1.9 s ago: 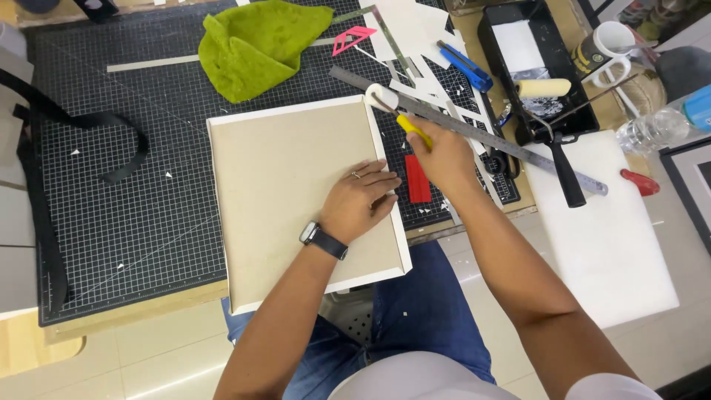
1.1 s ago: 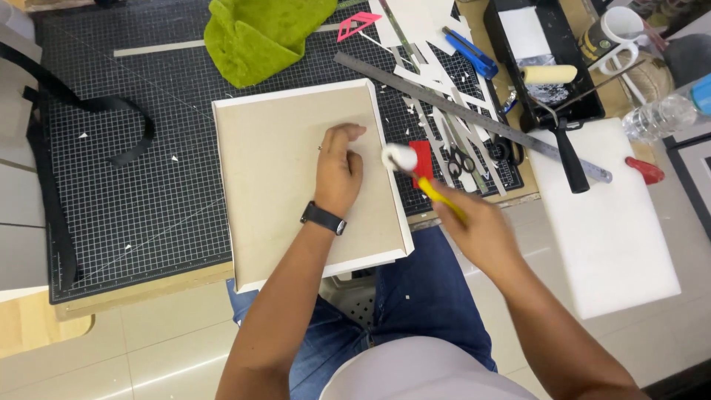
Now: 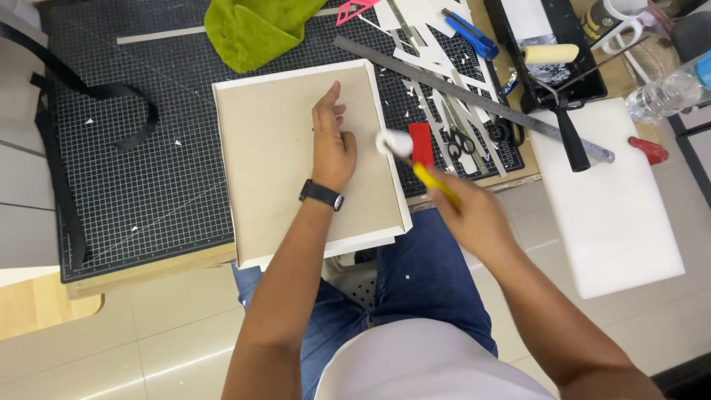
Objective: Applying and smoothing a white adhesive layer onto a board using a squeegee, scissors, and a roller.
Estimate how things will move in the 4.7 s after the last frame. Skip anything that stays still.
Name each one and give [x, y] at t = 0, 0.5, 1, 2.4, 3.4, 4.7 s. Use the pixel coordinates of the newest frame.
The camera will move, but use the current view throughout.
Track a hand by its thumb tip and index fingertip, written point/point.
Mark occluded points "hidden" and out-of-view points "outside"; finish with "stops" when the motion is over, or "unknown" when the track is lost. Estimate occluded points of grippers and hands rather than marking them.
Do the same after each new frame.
small white roller with yellow handle: [420, 170] [469, 219] [468, 244] [461, 249] [600, 108] [569, 98]
left hand: [339, 137]/[335, 87] [351, 137]/[398, 93] [369, 149]/[425, 126] [367, 170]/[420, 145] [398, 195]/[430, 192] [352, 146]/[358, 122]
right hand: [431, 193]/[427, 174] [490, 247]/[481, 217] [493, 269]/[476, 239] [485, 269]/[471, 246] [605, 123]/[611, 108] [412, 153]/[419, 147]

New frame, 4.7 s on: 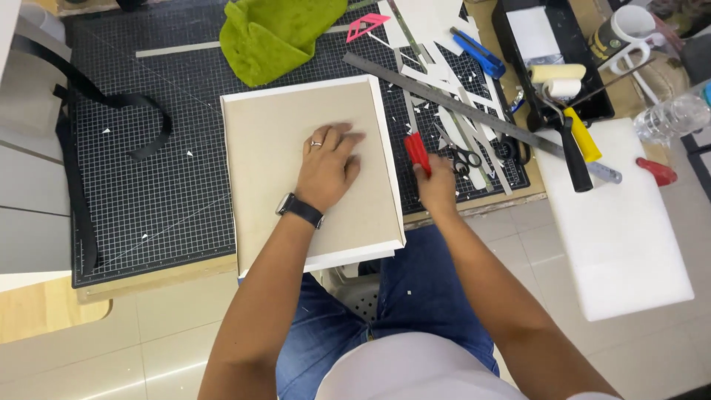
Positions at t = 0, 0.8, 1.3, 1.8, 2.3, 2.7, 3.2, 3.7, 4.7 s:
beige board with white edges: [312, 174] [312, 174] [312, 174] [312, 174] [312, 174] [312, 174] [312, 174] [312, 174] [324, 208]
red plastic squeegee: [418, 153] [363, 78] [401, 244] [399, 172] [385, 172] [392, 179] [377, 236] [408, 215] [391, 105]
left hand: [355, 160]/[361, 137] [355, 155]/[354, 127] [353, 150]/[355, 125] [358, 163]/[386, 153] [356, 161]/[382, 153] [355, 160]/[381, 151] [355, 161]/[380, 151] [346, 153]/[368, 149] [354, 344]/[334, 275]
right hand: [414, 167]/[421, 162] [383, 91]/[371, 72] [424, 250]/[404, 237] [423, 178]/[406, 167] [414, 179]/[395, 171] [420, 189]/[404, 187] [409, 247]/[390, 240] [415, 225]/[413, 218] [407, 113]/[401, 97]

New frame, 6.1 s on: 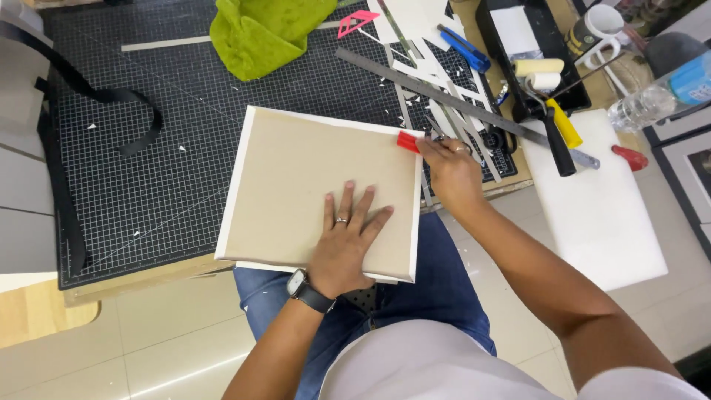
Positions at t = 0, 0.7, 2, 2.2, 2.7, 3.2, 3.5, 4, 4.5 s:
red plastic squeegee: [410, 142] [432, 125] [334, 105] [317, 132] [308, 106] [285, 119] [275, 111] [258, 118] [249, 110]
right hand: [433, 156]/[418, 145] [431, 128]/[438, 106] [355, 117]/[339, 105] [341, 144]/[326, 138] [329, 116]/[312, 106] [310, 128]/[294, 124] [300, 119]/[284, 115] [288, 125]/[269, 122] [276, 112]/[257, 108]

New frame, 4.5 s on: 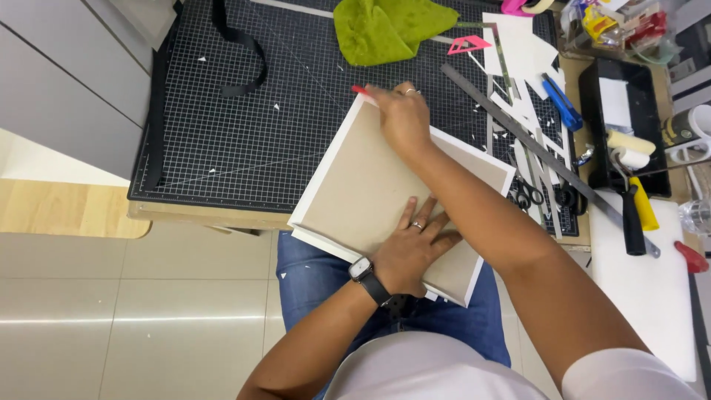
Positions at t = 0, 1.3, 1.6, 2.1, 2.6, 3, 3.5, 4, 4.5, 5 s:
beige board with white edges: [401, 199] [398, 181] [400, 180] [400, 180] [400, 180] [400, 180] [400, 180] [403, 183] [410, 181] [410, 181]
red plastic squeegee: [361, 91] [498, 145] [479, 113] [434, 43] [505, 88] [455, 194] [486, 153] [474, 136] [471, 109] [466, 91]
green cloth: [388, 28] [388, 28] [402, 9] [409, 18] [419, 7] [431, 70] [415, 16] [382, 16] stops
left hand: [418, 291]/[461, 236] [336, 87]/[358, 48] [363, 40]/[386, 7] [427, 40]/[420, 31] [434, 26]/[436, 11] [460, 107]/[464, 106] outside [449, 96]/[432, 102] [408, 85]/[416, 67] [409, 87]/[419, 72]
right hand: [385, 101]/[369, 92] [503, 142]/[502, 132] [482, 115]/[481, 98] [432, 44]/[436, 31] [516, 83]/[506, 75] [449, 194]/[444, 179] [486, 162]/[486, 137] [473, 142]/[473, 119] [472, 117]/[473, 98] [464, 95]/[467, 81]

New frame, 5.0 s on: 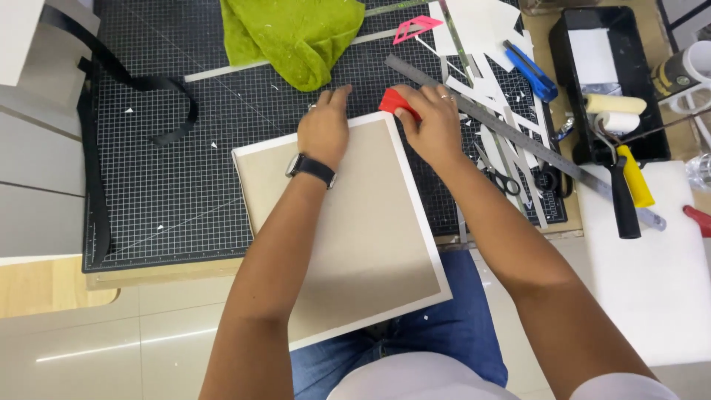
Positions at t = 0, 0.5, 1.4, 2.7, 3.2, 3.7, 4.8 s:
red plastic squeegee: [397, 103] [408, 146] [448, 281] [394, 104] [394, 103] [447, 296] [463, 265]
left hand: [339, 107]/[348, 88] [332, 110]/[348, 83] [329, 109]/[342, 95] [335, 110]/[347, 87] [335, 109]/[348, 87] [325, 114]/[328, 118] [319, 114]/[323, 118]
right hand: [395, 108]/[395, 92] [414, 152]/[405, 142] [455, 283]/[446, 273] [397, 107]/[392, 93] [415, 105]/[397, 95] [483, 294]/[456, 292] [455, 258]/[464, 244]

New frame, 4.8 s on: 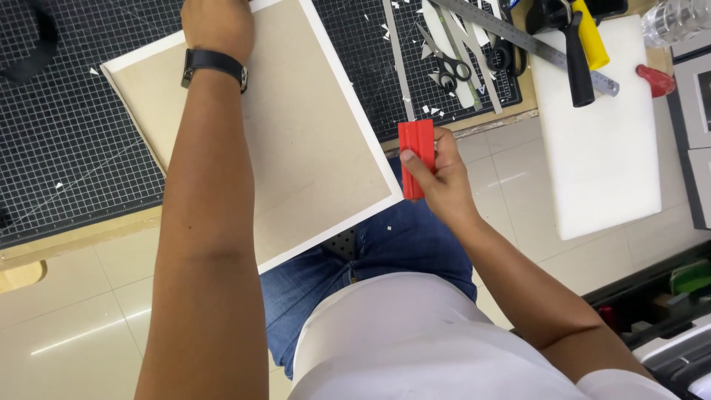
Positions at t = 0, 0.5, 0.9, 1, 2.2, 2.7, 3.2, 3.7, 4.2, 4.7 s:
red plastic squeegee: [417, 159] [412, 158] [399, 144] [390, 124] [329, 20] [343, 61] [361, 53] outside [407, 174] [409, 145]
right hand: [407, 153]/[416, 137] [399, 152]/[404, 136] [386, 141]/[398, 123] [376, 121]/[390, 100] [338, 20]/[323, 5] [357, 68]/[336, 55] [357, 65]/[358, 56] outside [403, 176]/[400, 172] [411, 135]/[394, 125]

